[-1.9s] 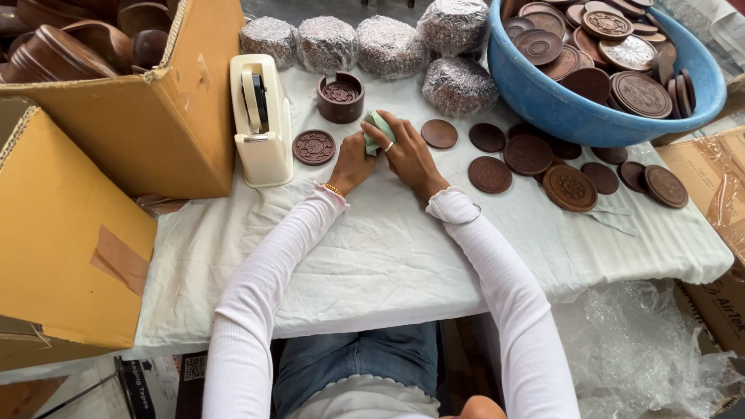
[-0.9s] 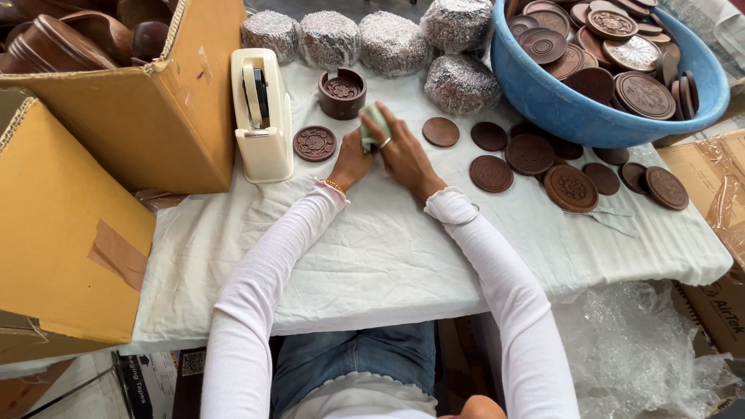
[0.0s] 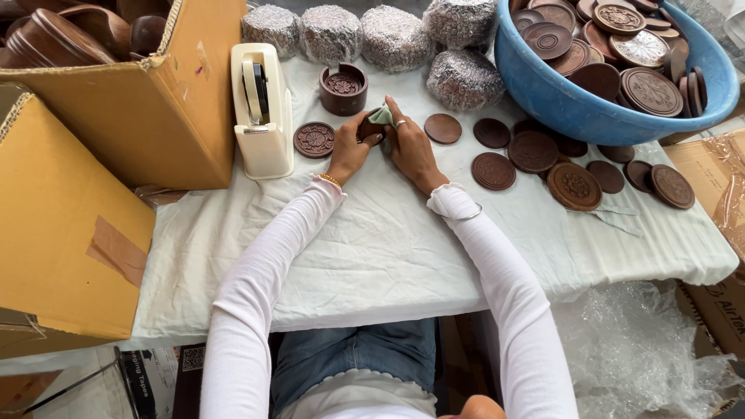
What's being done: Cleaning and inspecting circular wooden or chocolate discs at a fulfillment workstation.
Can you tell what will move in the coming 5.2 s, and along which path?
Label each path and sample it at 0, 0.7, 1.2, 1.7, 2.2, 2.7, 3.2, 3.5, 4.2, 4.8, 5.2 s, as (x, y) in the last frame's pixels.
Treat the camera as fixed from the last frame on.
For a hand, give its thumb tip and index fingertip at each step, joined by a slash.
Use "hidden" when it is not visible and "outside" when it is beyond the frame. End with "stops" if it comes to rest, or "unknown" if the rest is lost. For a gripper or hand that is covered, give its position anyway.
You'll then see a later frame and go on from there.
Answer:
right hand: (388, 131)/(389, 94) (387, 130)/(382, 94) (389, 129)/(390, 95) (384, 131)/(378, 97) (383, 139)/(370, 102) (383, 142)/(362, 106) (388, 140)/(361, 110) (381, 138)/(373, 98) (386, 126)/(385, 94) (387, 129)/(385, 95) (378, 135)/(366, 101)

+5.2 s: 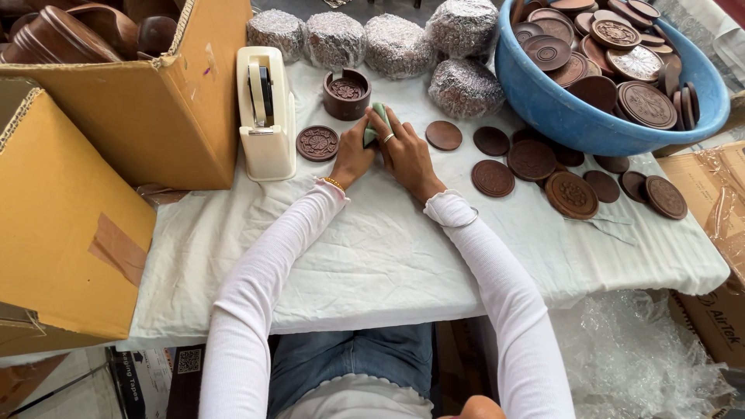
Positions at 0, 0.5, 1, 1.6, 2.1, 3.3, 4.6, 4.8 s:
light green cloth: (374, 126) (375, 125) (376, 121) (373, 126) (370, 132) (373, 128) (380, 128) (375, 144)
left hand: (375, 138)/(375, 116) (372, 143)/(370, 119) (374, 138)/(373, 125) (374, 140)/(369, 120) (376, 140)/(367, 123) (377, 138)/(375, 129) (362, 114)/(377, 117) (360, 113)/(373, 114)
right hand: (382, 141)/(371, 106) (380, 148)/(364, 117) (385, 145)/(364, 114) (375, 146)/(360, 118) (388, 138)/(375, 107) (388, 141)/(371, 112) (383, 136)/(381, 118) (377, 154)/(370, 135)

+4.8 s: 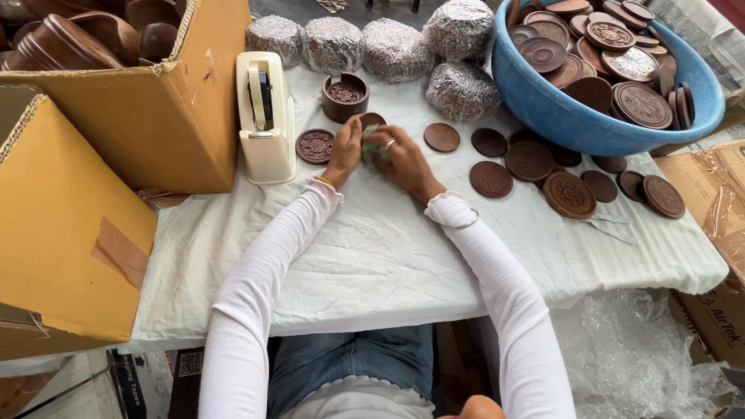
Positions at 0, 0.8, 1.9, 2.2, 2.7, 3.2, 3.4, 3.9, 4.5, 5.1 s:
light green cloth: (372, 147) (375, 140) (381, 130) (366, 145) (366, 150) (366, 157) (378, 137) (377, 139) (380, 126) (373, 148)
dark brown wooden disc: (371, 128) (371, 129) (375, 140) (369, 123) (370, 125) (374, 127) (374, 144) stops
left hand: (358, 117)/(371, 117) (358, 116)/(364, 127) (365, 121)/(371, 123) (353, 117)/(363, 115) (355, 118)/(365, 115) (357, 119)/(368, 123) (369, 119)/(376, 128) (370, 121)/(376, 131) (372, 121)/(377, 132) (366, 122)/(378, 132)
right hand: (375, 157)/(368, 138) (382, 151)/(371, 131) (384, 137)/(379, 121) (371, 155)/(359, 135) (370, 165)/(360, 145) (370, 167)/(357, 146) (380, 148)/(372, 125) (381, 152)/(371, 128) (386, 138)/(380, 119) (378, 147)/(366, 132)

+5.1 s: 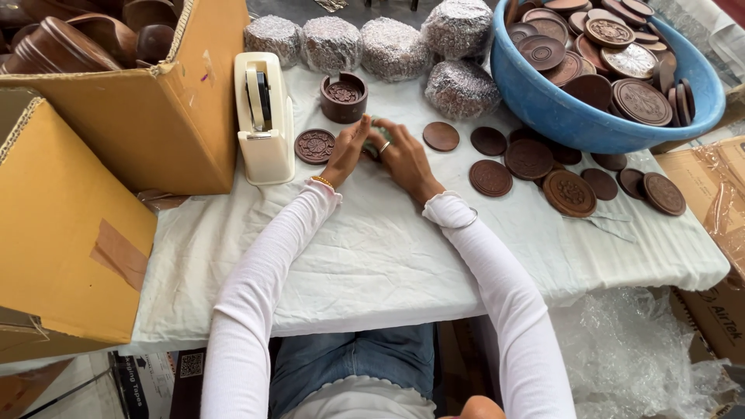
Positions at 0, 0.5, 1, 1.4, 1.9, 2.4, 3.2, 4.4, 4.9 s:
light green cloth: (374, 144) (369, 138) (372, 142) (376, 131) (374, 136) (368, 138) (385, 124) (371, 135) (379, 128)
dark brown wooden disc: (374, 140) (375, 118) (377, 122) (373, 121) (370, 120) (370, 116) (374, 131) (376, 119) (369, 124)
left hand: (366, 118)/(378, 128) (356, 110)/(372, 118) (357, 111)/(376, 116) (352, 108)/(373, 111) (350, 109)/(370, 111) (346, 106)/(367, 106) (355, 108)/(374, 113) (355, 109)/(372, 115) (357, 116)/(368, 108)
right hand: (379, 143)/(367, 127) (376, 151)/(364, 135) (376, 152)/(363, 138) (377, 147)/(369, 131) (375, 152)/(369, 134) (370, 152)/(364, 131) (388, 132)/(387, 114) (374, 147)/(371, 130) (380, 138)/(378, 122)

